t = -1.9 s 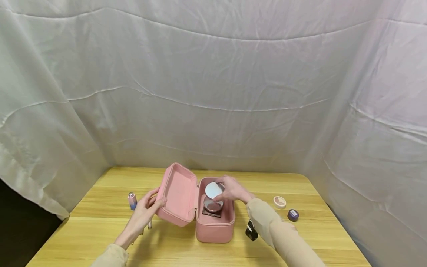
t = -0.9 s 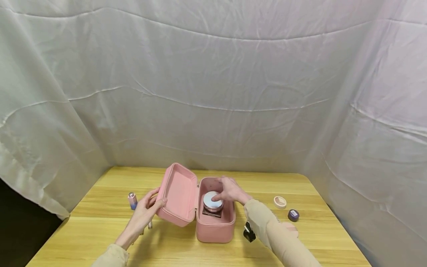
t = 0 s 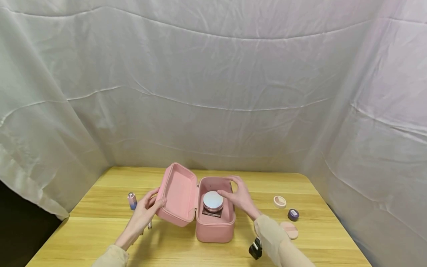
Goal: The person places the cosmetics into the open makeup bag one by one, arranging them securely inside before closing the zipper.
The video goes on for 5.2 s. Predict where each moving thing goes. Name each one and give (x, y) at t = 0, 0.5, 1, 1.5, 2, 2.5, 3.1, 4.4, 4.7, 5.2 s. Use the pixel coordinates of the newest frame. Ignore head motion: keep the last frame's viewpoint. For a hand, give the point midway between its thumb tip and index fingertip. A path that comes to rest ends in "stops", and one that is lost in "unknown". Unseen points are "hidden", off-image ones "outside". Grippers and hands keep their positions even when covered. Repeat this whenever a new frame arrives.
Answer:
small round beige concealer pot: (280, 201) (280, 201) (280, 201) (280, 201) (280, 201) (278, 202) (278, 200) (279, 194) (277, 191) (274, 188)
right hand: (223, 185) (238, 187) (262, 194) (285, 192) (284, 195) (280, 198) (278, 199) (280, 194) (278, 190) (273, 188)

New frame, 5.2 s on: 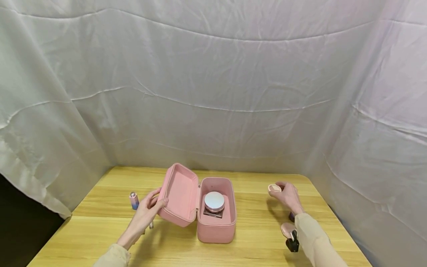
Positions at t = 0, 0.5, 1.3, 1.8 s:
small round beige concealer pot: (275, 188) (268, 184) (247, 182) (233, 183)
right hand: (274, 189) (267, 185) (246, 182) (233, 184)

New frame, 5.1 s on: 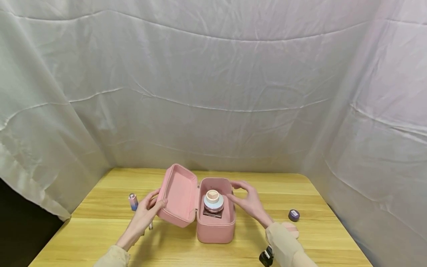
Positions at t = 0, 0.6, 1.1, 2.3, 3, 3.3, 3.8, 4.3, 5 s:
small purple jar: (294, 215) (294, 215) hidden (294, 215) (294, 215) (294, 212) (293, 208) (288, 202) (275, 193)
right hand: (230, 190) (257, 193) (279, 191) (294, 213) (295, 216) (295, 211) (293, 207) (287, 201) (274, 192)

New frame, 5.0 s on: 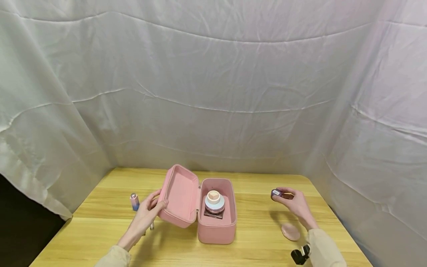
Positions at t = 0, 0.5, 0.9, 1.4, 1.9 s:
small purple jar: (276, 194) (269, 186) (260, 181) (245, 181) (232, 182)
right hand: (276, 193) (268, 184) (259, 180) (244, 181) (232, 181)

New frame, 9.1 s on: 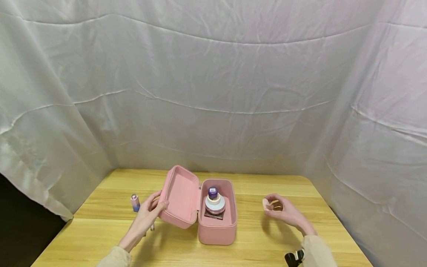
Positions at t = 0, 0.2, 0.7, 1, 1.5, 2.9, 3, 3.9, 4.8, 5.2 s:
peach powder puff: (266, 205) (261, 200) (251, 189) (246, 186) (234, 183) (225, 198) stops
right hand: (266, 205) (261, 201) (250, 191) (246, 187) (234, 184) (234, 190) (233, 191) (233, 205) stops

